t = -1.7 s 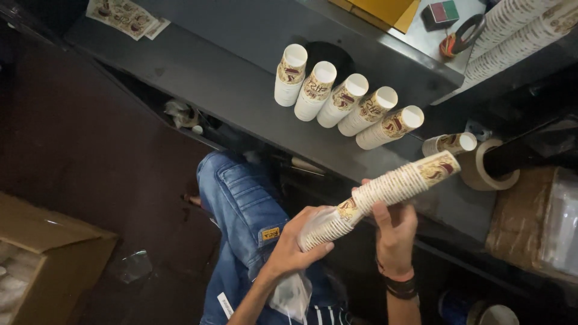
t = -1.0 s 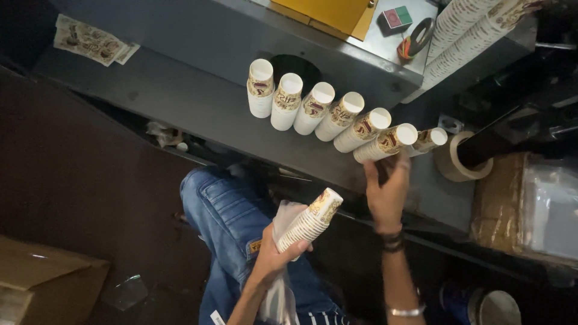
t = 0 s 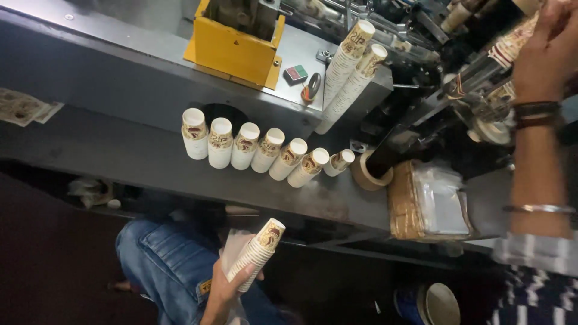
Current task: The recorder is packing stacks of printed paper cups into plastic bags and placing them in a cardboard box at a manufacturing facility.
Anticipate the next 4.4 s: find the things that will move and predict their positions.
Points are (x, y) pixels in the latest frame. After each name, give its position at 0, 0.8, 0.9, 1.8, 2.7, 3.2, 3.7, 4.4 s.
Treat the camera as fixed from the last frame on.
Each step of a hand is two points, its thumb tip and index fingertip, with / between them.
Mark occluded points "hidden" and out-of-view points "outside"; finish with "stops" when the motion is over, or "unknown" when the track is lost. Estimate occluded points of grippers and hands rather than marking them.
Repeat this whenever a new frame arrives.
stack of printed paper cups: (256, 254) (263, 269) (259, 274) (297, 244) (333, 185) (326, 185) stops
short stack of paper cups: (339, 162) (339, 162) (339, 162) (326, 227) (269, 254) (267, 252) (264, 248) (351, 191)
bundle of clear plastic bags: (235, 257) (237, 264) (242, 261) (247, 276) (248, 283) (248, 287) (244, 286) (246, 281)
left hand: (251, 269)/(254, 240) (233, 246)/(261, 245) (234, 250)/(260, 246) (253, 252)/(264, 245) (256, 250)/(268, 246) (255, 250)/(265, 244) (251, 251)/(263, 240) (256, 257)/(264, 244)
right hand: outside/(575, 9) (256, 271)/(266, 243) (247, 283)/(253, 259) (289, 245)/(303, 223) (315, 195)/(330, 190) (334, 178)/(356, 157) (325, 213)/(345, 195) (344, 202)/(374, 184)

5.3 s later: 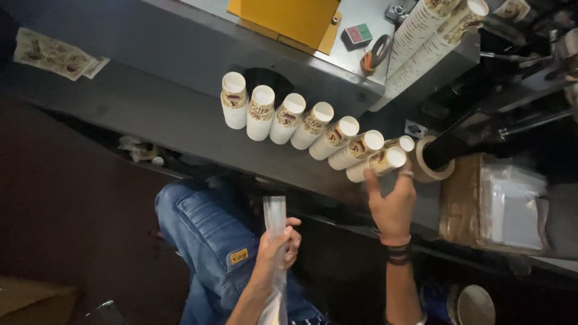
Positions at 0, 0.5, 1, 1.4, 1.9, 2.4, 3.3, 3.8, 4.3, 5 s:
stack of printed paper cups: (376, 164) (431, 168) (435, 176) (389, 186) (390, 183) (401, 186) (378, 163) stops
right hand: (366, 172)/(391, 158) (412, 177)/(436, 153) (420, 180)/(448, 158) (372, 190)/(391, 183) (393, 186)/(414, 171) (387, 189)/(409, 174) (351, 175)/(378, 160) (367, 165)/(385, 153) (400, 143)/(420, 126) (372, 159)/(400, 131)

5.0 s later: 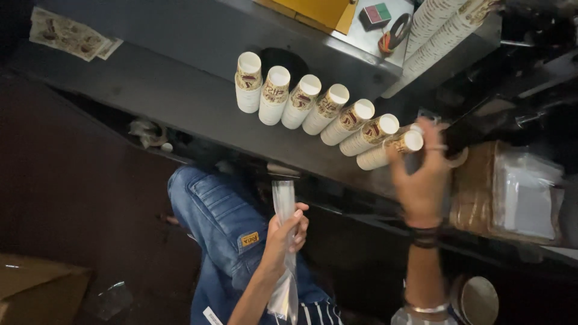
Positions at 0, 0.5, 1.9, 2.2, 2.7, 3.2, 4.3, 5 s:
bundle of clear plastic bags: (284, 246) (287, 246) (227, 235) (236, 230) (294, 244) (363, 165) (270, 249) (200, 300)
clear plastic bag: hidden hidden (276, 262) (272, 252) (306, 235) (407, 170) hidden hidden
left hand: (298, 213)/(305, 208) (301, 215)/(309, 209) (249, 240)/(254, 236) (267, 237)/(270, 235) (303, 254)/(308, 251) (409, 161)/(406, 163) (291, 265)/(298, 251) (238, 262)/(215, 224)
right hand: (390, 147)/(420, 118) (376, 184)/(406, 165) (303, 234)/(303, 253) (285, 226)/(277, 227) (306, 254)/(297, 254) (441, 132)/(446, 128) (300, 252)/(287, 241) (257, 247)/(254, 232)

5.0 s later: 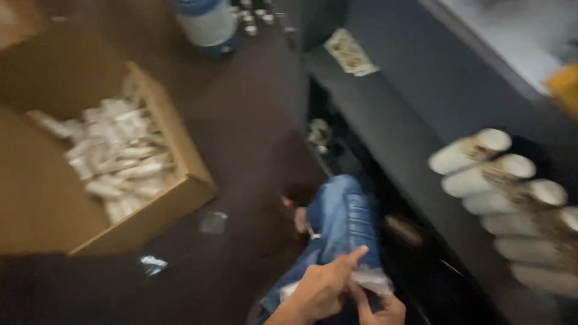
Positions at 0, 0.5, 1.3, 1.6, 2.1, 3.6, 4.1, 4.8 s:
bundle of clear plastic bags: (303, 289) (362, 295) (337, 266) (356, 273) (333, 261) (340, 287) (347, 287) (358, 288)
clear plastic bag: (368, 282) (390, 291) (370, 307) (367, 313) (318, 269) (347, 320) (359, 316) hidden
left hand: (348, 290)/(355, 245) (375, 310)/(373, 265) (347, 279)/(349, 288) (369, 308)/(378, 297) (353, 300)/(352, 291) (357, 308)/(358, 303) unknown
right hand: (354, 289)/(360, 275) (380, 297)/(384, 278) (405, 303)/(389, 312) (397, 294)/(382, 285) (403, 322)/outside outside (367, 310)/(355, 295) (356, 306)/(364, 303)

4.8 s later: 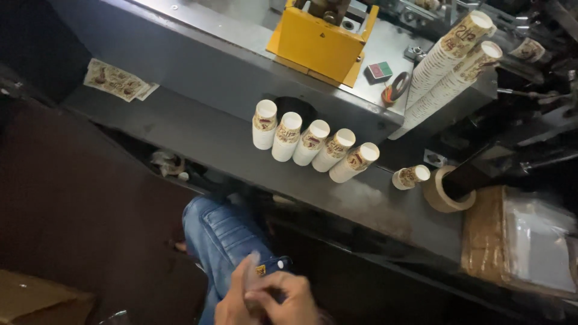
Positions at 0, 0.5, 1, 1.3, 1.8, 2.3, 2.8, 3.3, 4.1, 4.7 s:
stack of printed paper cups: (354, 163) (354, 163) (354, 163) (354, 163) (354, 163) (344, 230) (260, 312) hidden hidden hidden
bundle of clear plastic bags: (250, 280) (250, 269) (243, 264) (265, 263) (307, 220) (304, 253) (242, 289) (242, 281) (242, 269) (245, 254)
clear plastic bag: hidden (271, 286) (276, 300) (260, 312) (327, 264) (322, 241) (263, 299) hidden hidden hidden
clear plastic bag: hidden hidden hidden hidden hidden hidden hidden hidden (263, 279) (238, 311)
left hand: (259, 287)/(251, 261) (255, 273)/(269, 278) (266, 274)/(277, 273) (279, 280)/(287, 280) (331, 227)/(335, 230) (315, 226)/(318, 227) (261, 307)/(261, 295) (250, 291)/(254, 273) (254, 280)/(262, 280) (273, 263)/(279, 260)
right hand: (251, 299)/(256, 290) (285, 264)/(284, 275) (288, 252)/(277, 251) (293, 275)/(295, 285) (365, 214)/(362, 214) (338, 220)/(345, 214) (279, 272)/(268, 286) (273, 274)/(262, 269) (273, 268)/(269, 269) (280, 257)/(268, 249)

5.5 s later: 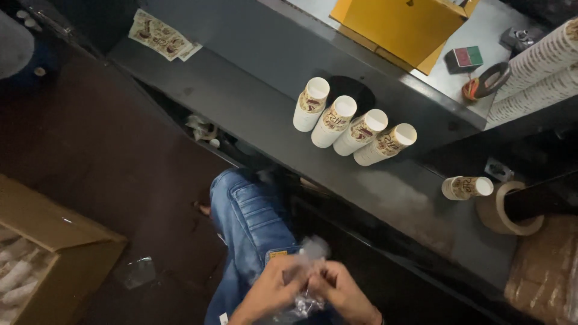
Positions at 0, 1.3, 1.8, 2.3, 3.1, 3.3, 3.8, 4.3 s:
stack of printed paper cups: (385, 145) hidden (268, 302) hidden hidden hidden hidden hidden
bundle of clear plastic bags: (307, 257) (287, 249) (245, 272) (251, 281) (262, 300) (264, 251) (271, 253) (315, 229)
clear plastic bag: (303, 298) (292, 304) (270, 294) hidden hidden hidden hidden hidden
clear plastic bag: hidden hidden hidden hidden (297, 267) (302, 268) (282, 283) (330, 272)
left hand: (307, 276)/(311, 276) (297, 275)/(298, 276) (253, 291)/(264, 268) unknown
right hand: (312, 282)/(311, 283) (306, 265)/(298, 268) (265, 287)/(260, 272) (379, 206)/(383, 184) (312, 246)/(312, 248) (327, 260)/(323, 269) (313, 252)/(301, 271) (350, 258)/(349, 254)

